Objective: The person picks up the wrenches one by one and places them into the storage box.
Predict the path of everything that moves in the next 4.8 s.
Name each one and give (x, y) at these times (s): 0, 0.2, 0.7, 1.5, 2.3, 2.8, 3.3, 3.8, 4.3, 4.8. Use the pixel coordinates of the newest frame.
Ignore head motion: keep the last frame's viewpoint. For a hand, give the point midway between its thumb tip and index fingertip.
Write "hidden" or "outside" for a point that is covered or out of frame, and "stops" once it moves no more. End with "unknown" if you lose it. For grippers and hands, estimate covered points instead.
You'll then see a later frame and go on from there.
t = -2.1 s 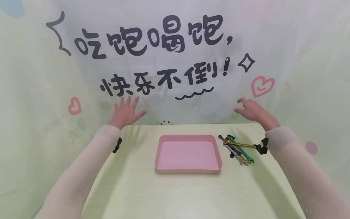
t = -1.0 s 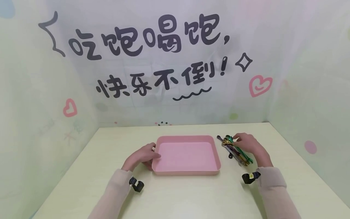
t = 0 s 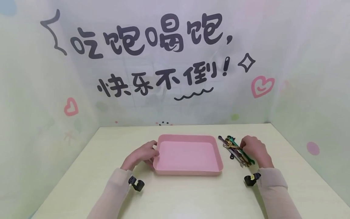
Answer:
gold wrench: (241, 148) (241, 147) (240, 138) (229, 137) (216, 142) (213, 144) (212, 146) (211, 150) (210, 152) (209, 154)
right hand: (238, 147) (239, 147) (236, 142) (222, 135) (209, 140) (207, 142) (206, 144) (205, 146) (203, 148) (201, 151)

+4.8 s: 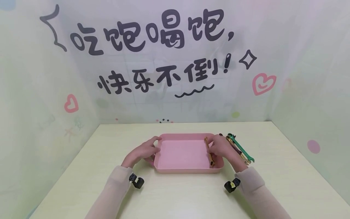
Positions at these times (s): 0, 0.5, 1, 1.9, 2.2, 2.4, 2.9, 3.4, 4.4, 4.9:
right hand: (202, 148) (201, 149) (201, 150) (207, 139) (216, 136) (221, 137) (229, 143) (231, 148) stops

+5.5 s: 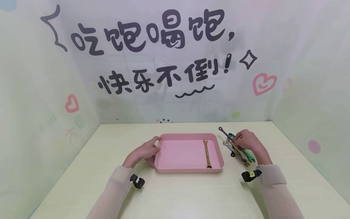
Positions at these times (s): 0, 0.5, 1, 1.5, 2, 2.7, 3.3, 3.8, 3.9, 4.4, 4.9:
purple wrench: (231, 139) (224, 133) (221, 130) (216, 132) (213, 133) (210, 137) (208, 138) (206, 139) (206, 140) (202, 146) (201, 151)
right hand: (229, 143) (220, 139) (216, 136) (211, 137) (208, 136) (205, 137) (203, 137) (200, 140) (199, 141) (196, 146) (195, 150)

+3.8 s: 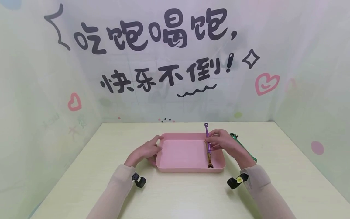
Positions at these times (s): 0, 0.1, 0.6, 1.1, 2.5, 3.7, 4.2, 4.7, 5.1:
purple wrench: (208, 139) (207, 140) (203, 146) (203, 150) (203, 154) stops
right hand: (202, 140) (200, 140) (197, 145) (196, 150) (197, 148) (232, 145) (233, 150) (230, 153) (230, 153)

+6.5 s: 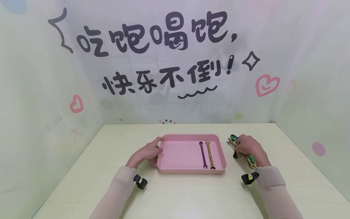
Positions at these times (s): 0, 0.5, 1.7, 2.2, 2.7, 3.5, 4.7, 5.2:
silver wrench: (237, 150) (235, 146) (230, 144) (228, 142) (226, 141) (226, 140) (220, 139) (218, 139)
right hand: (233, 151) (231, 147) (223, 144) (222, 143) (221, 141) (220, 140) (214, 139) (212, 139)

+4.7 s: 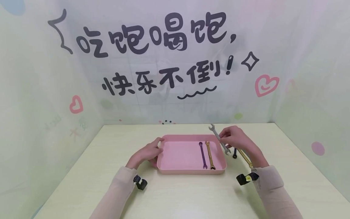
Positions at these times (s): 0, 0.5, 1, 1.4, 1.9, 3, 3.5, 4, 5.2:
silver wrench: (220, 139) (217, 139) (215, 140) (215, 140) (213, 140) (205, 135) (203, 137) (199, 143) (198, 154)
right hand: (214, 140) (212, 140) (210, 140) (209, 140) (208, 140) (199, 135) (197, 136) (193, 143) (192, 153)

